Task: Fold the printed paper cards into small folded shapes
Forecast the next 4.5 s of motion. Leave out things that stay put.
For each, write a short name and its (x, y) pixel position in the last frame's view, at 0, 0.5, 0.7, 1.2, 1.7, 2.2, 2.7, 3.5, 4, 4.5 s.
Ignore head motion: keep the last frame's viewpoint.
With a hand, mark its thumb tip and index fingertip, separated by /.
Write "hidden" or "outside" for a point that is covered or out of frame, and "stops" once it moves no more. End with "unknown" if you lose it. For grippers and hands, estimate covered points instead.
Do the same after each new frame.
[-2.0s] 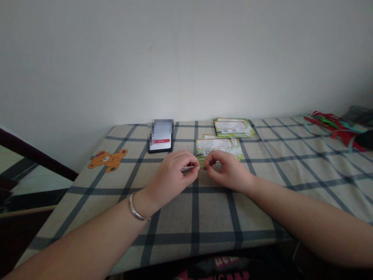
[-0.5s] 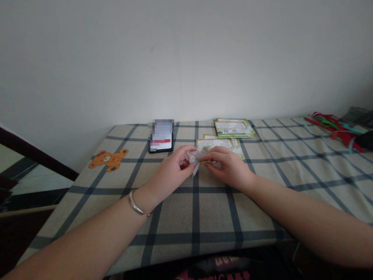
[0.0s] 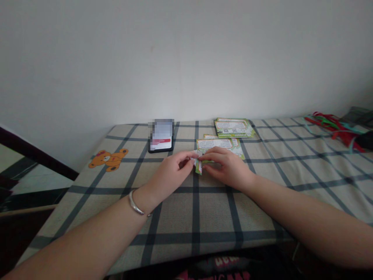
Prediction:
small folded printed paper: (197, 163) (195, 157) (196, 154) (199, 156) (197, 158) (194, 162) (197, 164) (197, 165) stops
left hand: (194, 161)/(200, 156) (193, 161)/(198, 152) (193, 162)/(200, 151) (193, 162)/(199, 150) (193, 160)/(195, 154) (196, 164)/(199, 163) (195, 164)/(199, 165) (198, 167)/(201, 169) stops
right hand: (205, 167)/(199, 162) (202, 175)/(200, 164) (205, 168)/(205, 165) (212, 160)/(212, 162) (209, 159)/(211, 161) (207, 161)/(210, 163) (206, 167)/(204, 167) (205, 168)/(206, 168) stops

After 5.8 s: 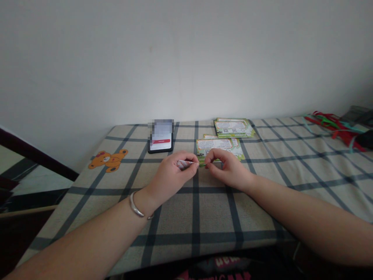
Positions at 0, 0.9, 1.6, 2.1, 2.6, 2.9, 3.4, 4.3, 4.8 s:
small folded printed paper: (185, 164) (195, 148) (202, 153) (202, 154) (199, 152) (199, 151) (200, 152) (200, 155) (199, 157)
left hand: (196, 164)/(198, 166) (189, 154)/(190, 144) (200, 161)/(197, 139) (198, 162)/(199, 139) (199, 161)/(200, 146) (199, 161)/(200, 145) (197, 160)/(200, 145) (196, 160)/(201, 146) (194, 160)/(198, 151)
right hand: (211, 167)/(208, 167) (207, 153)/(210, 154) (209, 147)/(213, 147) (207, 147)/(212, 148) (202, 158)/(204, 148) (203, 157)/(202, 148) (205, 155)/(200, 148) (210, 155)/(200, 149) (210, 157)/(199, 151)

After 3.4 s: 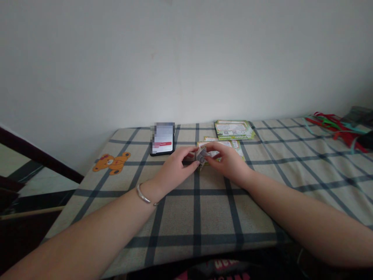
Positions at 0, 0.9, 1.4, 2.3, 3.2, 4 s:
small folded printed paper: (200, 156) (200, 158) (200, 160) (200, 164) stops
left hand: (198, 163)/(200, 149) (196, 163)/(201, 149) (194, 163)/(198, 154) (196, 167)/(199, 163) (195, 165)/(194, 161) (192, 165)/(194, 163)
right hand: (206, 158)/(200, 151) (210, 158)/(200, 152) (211, 160)/(199, 154) (211, 163)/(201, 166) (210, 163)/(200, 162) (208, 167)/(198, 170)

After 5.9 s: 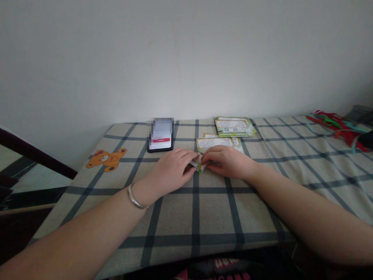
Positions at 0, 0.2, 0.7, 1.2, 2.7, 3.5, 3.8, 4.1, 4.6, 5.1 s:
left hand: (196, 169)/(200, 157) (196, 169)/(199, 156) (195, 166)/(194, 158) (194, 158)/(193, 152) (190, 161)/(190, 160) (190, 166)/(191, 164) (195, 167)/(195, 162) (193, 168)/(193, 163) (193, 166)/(190, 164) (192, 166)/(186, 167)
right hand: (208, 166)/(203, 166) (207, 166)/(201, 164) (208, 163)/(205, 163) (208, 163)/(204, 159) (207, 167)/(194, 162) (207, 167)/(202, 171) (207, 167)/(202, 169) (202, 161)/(196, 159) (203, 163)/(195, 157) (203, 163)/(195, 156)

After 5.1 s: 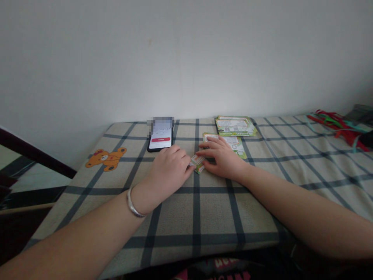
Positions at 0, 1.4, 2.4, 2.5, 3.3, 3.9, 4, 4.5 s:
right hand: (204, 162)/(196, 156) (206, 166)/(207, 166) (206, 164)/(205, 163) (206, 165)/(205, 164) (208, 159)/(213, 164) (207, 162)/(210, 166) (205, 162)/(209, 165) (202, 161)/(207, 163)

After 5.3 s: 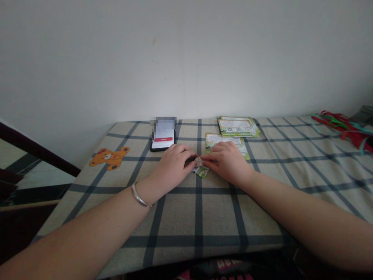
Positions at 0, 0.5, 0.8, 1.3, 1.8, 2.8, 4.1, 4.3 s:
left hand: (196, 162)/(196, 157) (195, 161)/(197, 156) (196, 162)/(197, 157) (196, 162)/(198, 158) (196, 164)/(195, 161) (194, 166)/(197, 168) (191, 167)/(198, 168) (191, 168)/(196, 168)

